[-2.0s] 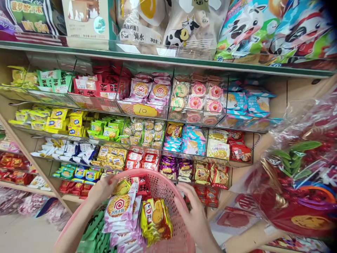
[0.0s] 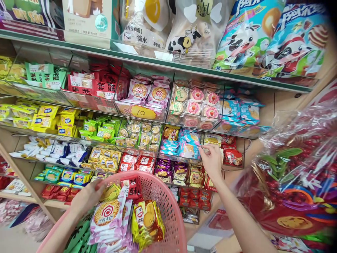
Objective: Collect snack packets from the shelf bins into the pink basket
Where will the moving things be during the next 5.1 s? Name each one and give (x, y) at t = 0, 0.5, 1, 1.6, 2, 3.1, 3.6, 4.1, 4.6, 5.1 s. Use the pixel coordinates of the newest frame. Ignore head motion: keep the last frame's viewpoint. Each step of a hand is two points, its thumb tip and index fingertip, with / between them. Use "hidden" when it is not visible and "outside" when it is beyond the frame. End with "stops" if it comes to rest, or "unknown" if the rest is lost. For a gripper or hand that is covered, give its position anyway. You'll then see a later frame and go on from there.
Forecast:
pink plastic basket: (121, 219) (121, 218) (123, 217) (121, 218) (122, 218) outside outside stops
blue and pink biscuit packet: hidden hidden (194, 136) (195, 137) (197, 137) outside outside outside outside outside
left hand: (106, 183)/(103, 181) (106, 183)/(102, 182) (107, 182)/(105, 183) (106, 183)/(103, 182) (107, 182)/(103, 181) (106, 188)/(102, 188) (108, 189)/(105, 188) (108, 190)/(104, 189) (109, 189)/(105, 189) (109, 189)/(106, 186)
right hand: (201, 147)/(201, 147) (201, 146)/(199, 145) (204, 139)/(203, 141) (207, 138)/(207, 140) (209, 137)/(210, 139) (163, 249)/outside outside outside outside outside

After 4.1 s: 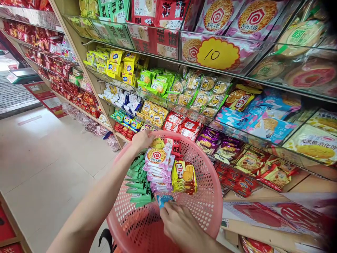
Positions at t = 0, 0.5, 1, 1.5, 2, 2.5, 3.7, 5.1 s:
pink plastic basket: (164, 195) (164, 196) (164, 196) (164, 196) (164, 195) (163, 195) (159, 185) (163, 165)
blue and pink biscuit packet: (165, 202) (166, 204) (162, 210) (162, 216) (170, 213) (174, 209) (190, 205) (190, 205)
blue and pink biscuit packet: hidden hidden hidden hidden hidden (271, 128) (271, 128) (267, 122)
right hand: (168, 220)/(163, 217) (159, 229)/(159, 229) (162, 217)/(154, 214) (159, 218)/(153, 208) (175, 213)/(167, 196) (178, 202)/(173, 199) (226, 201)/(217, 191) (273, 130)/(278, 126)

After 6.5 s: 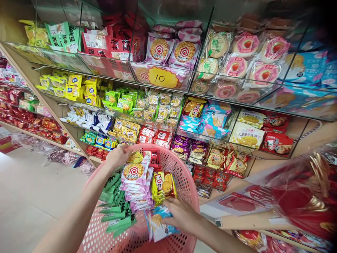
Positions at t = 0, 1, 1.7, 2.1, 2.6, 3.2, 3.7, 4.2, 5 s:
pink plastic basket: (140, 205) (145, 188) (144, 185) (144, 187) (142, 200) (141, 204) (140, 204) (140, 206) (141, 197)
blue and pink biscuit packet: (215, 131) (215, 131) (213, 125) (212, 127) (205, 144) (168, 220) (168, 219) (165, 220) (158, 227)
right hand: (163, 224)/(163, 211) (156, 219)/(156, 218) (215, 131)/(214, 126) (214, 129)/(217, 129) (209, 148)/(210, 146) (169, 226)/(170, 214) (170, 216)/(170, 206) (172, 223)/(174, 209) (163, 234)/(159, 222)

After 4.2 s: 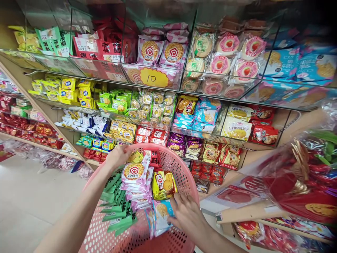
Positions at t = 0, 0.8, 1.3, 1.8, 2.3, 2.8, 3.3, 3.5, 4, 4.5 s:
pink plastic basket: (140, 204) (139, 195) (139, 179) (141, 176) (139, 177) (139, 178) (139, 181) (137, 185) (140, 197) (138, 201)
blue and pink biscuit packet: (164, 214) (157, 221) (160, 216) (166, 207) stops
blue and pink biscuit packet: hidden hidden hidden hidden (203, 108) (202, 108) (205, 110) (207, 111) (197, 189) (179, 201)
left hand: (131, 150)/(128, 147) (131, 150)/(127, 147) (130, 149)/(127, 146) (127, 149)/(125, 146) (125, 149)/(124, 147) (124, 150)/(121, 147) (125, 149)/(123, 146) (125, 150)/(123, 147) stops
right hand: (171, 217)/(172, 203) (162, 228)/(158, 216) (160, 214)/(163, 210) (215, 107)/(213, 109) (210, 102)/(210, 105) (212, 98)/(209, 101) unknown

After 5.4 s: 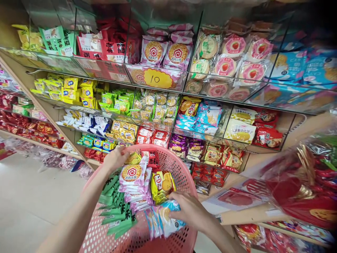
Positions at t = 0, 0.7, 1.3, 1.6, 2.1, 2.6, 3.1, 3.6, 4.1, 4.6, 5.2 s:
pink plastic basket: (138, 204) (139, 201) (139, 179) (139, 178) (138, 182) (137, 186) (137, 186) (138, 185) (138, 188) (137, 199) (138, 202)
blue and pink biscuit packet: hidden (206, 121) (206, 121) (206, 121) (206, 121) (206, 121) (205, 120) (206, 120) (195, 149) (169, 190) (163, 200)
right hand: (171, 216)/(168, 202) (174, 230)/(168, 198) (181, 196)/(183, 179) (208, 129)/(203, 121) (209, 119)/(202, 107) (206, 122)/(201, 116) (199, 122)/(201, 117) (203, 117)/(201, 113) (196, 141)/(199, 137) (179, 182)/(178, 172) (173, 195)/(172, 189)

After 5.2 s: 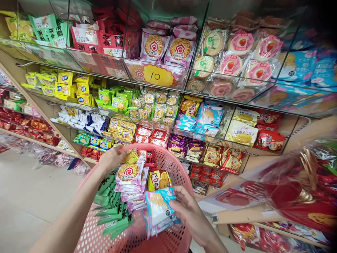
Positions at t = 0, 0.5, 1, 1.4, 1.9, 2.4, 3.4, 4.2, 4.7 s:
pink plastic basket: (134, 204) (136, 204) (137, 203) (139, 199) (139, 195) (141, 197) stops
blue and pink biscuit packet: (161, 205) (165, 178) (141, 150) (137, 153) (138, 151) (141, 146) (136, 145) stops
left hand: (125, 151)/(122, 148) (126, 152)/(123, 147) (126, 145)/(132, 153) (130, 150)/(128, 155) (130, 149)/(126, 154) (128, 141)/(130, 152) (134, 155)/(128, 161) (131, 146)/(131, 154) (132, 148)/(135, 154)
right hand: (171, 200)/(171, 193) (175, 179)/(176, 177) (146, 151)/(153, 150) (143, 152)/(149, 150) (150, 147)/(153, 150) (154, 143)/(156, 146) (143, 145)/(149, 149) (141, 151)/(148, 152) (143, 150)/(149, 152)

